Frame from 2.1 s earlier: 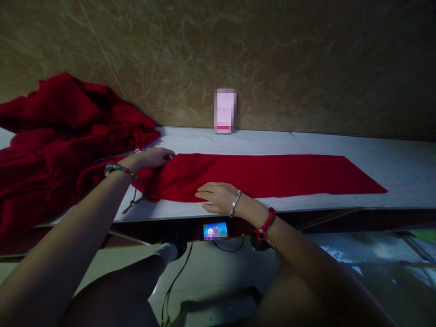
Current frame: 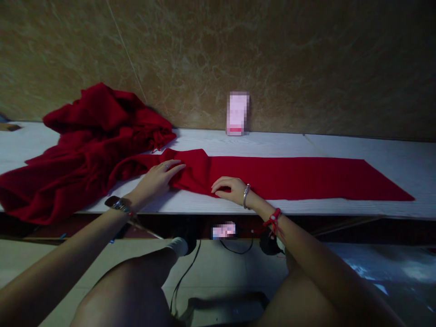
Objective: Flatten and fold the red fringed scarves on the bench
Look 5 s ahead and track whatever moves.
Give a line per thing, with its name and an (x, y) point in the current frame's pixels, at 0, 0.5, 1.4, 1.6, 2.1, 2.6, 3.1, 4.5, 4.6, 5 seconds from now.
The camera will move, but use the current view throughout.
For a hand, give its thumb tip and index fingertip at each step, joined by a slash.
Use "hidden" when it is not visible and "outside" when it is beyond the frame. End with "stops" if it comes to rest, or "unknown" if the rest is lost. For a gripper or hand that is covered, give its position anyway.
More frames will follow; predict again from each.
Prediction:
left hand: (173, 180)/(185, 166) (158, 161)/(168, 145) (106, 161)/(121, 146) (162, 173)/(173, 158) (201, 180)/(207, 173) (207, 196)/(211, 185) (186, 182)/(190, 184) (196, 198)/(199, 200) (198, 200)/(202, 199) (201, 193)/(203, 194)
right hand: (215, 192)/(212, 196) (216, 191)/(212, 195) (217, 192)/(211, 195) (217, 191)/(212, 195) (217, 195)/(212, 199) (230, 192)/(227, 196) (233, 190)/(228, 195) (233, 200)/(229, 203) (233, 198)/(229, 201) (235, 192)/(230, 195)

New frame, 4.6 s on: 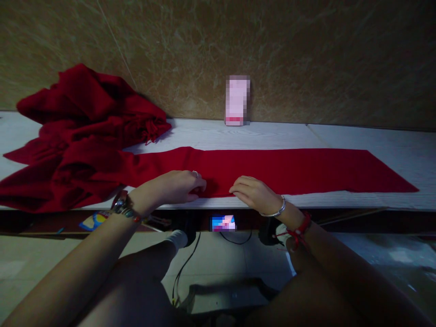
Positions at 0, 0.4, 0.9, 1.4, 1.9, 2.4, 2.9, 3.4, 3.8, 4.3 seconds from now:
left hand: (196, 195)/(199, 193) (198, 187)/(200, 188) (192, 193)/(197, 197) (201, 194)/(202, 195) (221, 191)/(224, 176) (232, 184)/(231, 168) (237, 193)/(231, 167) (226, 183)/(219, 163) (224, 181)/(217, 163) (218, 174)/(212, 160)
right hand: (232, 192)/(228, 195) (234, 186)/(229, 189) (233, 195)/(230, 197) (232, 196)/(230, 199) (241, 194)/(233, 198) (242, 185)/(239, 172) (244, 180)/(242, 166) (239, 184)/(234, 170) (236, 175)/(235, 161) unknown

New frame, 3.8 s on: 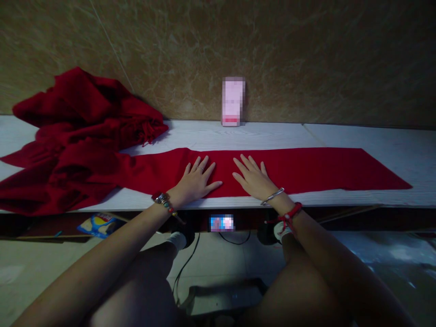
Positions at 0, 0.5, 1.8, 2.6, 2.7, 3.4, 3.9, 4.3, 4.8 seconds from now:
left hand: (221, 181)/(214, 164) (214, 174)/(209, 161) (169, 193)/(169, 187) (174, 191)/(177, 192) (173, 189)/(178, 191) (174, 184)/(177, 187) (180, 187)/(178, 188) (170, 190)/(171, 191) (169, 194)/(171, 198)

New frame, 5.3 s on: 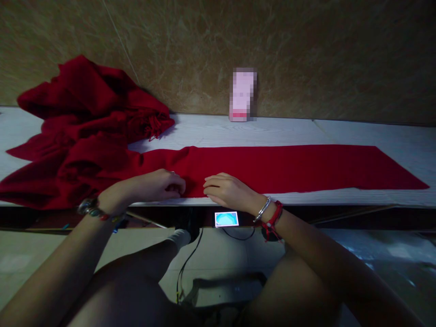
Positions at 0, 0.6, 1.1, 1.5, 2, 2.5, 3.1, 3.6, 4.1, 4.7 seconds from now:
left hand: (178, 194)/(180, 199) (200, 178)/(204, 166) (200, 180)/(204, 165) (200, 181)/(204, 165) (205, 181)/(210, 167) unknown
right hand: (207, 195)/(203, 196) (207, 201)/(204, 201) (217, 182)/(212, 169) (217, 196)/(210, 187) (217, 197)/(213, 197) (215, 180)/(217, 162) (212, 188)/(219, 162) (213, 188)/(220, 163) unknown

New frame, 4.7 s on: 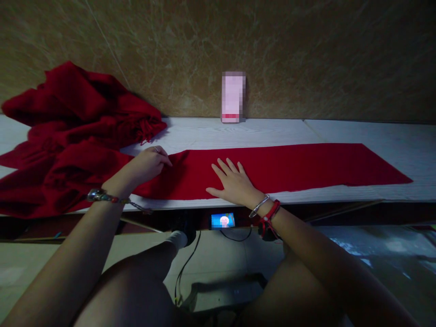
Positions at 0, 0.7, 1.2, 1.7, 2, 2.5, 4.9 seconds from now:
left hand: (161, 164)/(171, 168) (160, 164)/(161, 168) (145, 145)/(146, 144) (154, 157)/(157, 157) (158, 161)/(159, 164) (144, 145)/(143, 145) unknown

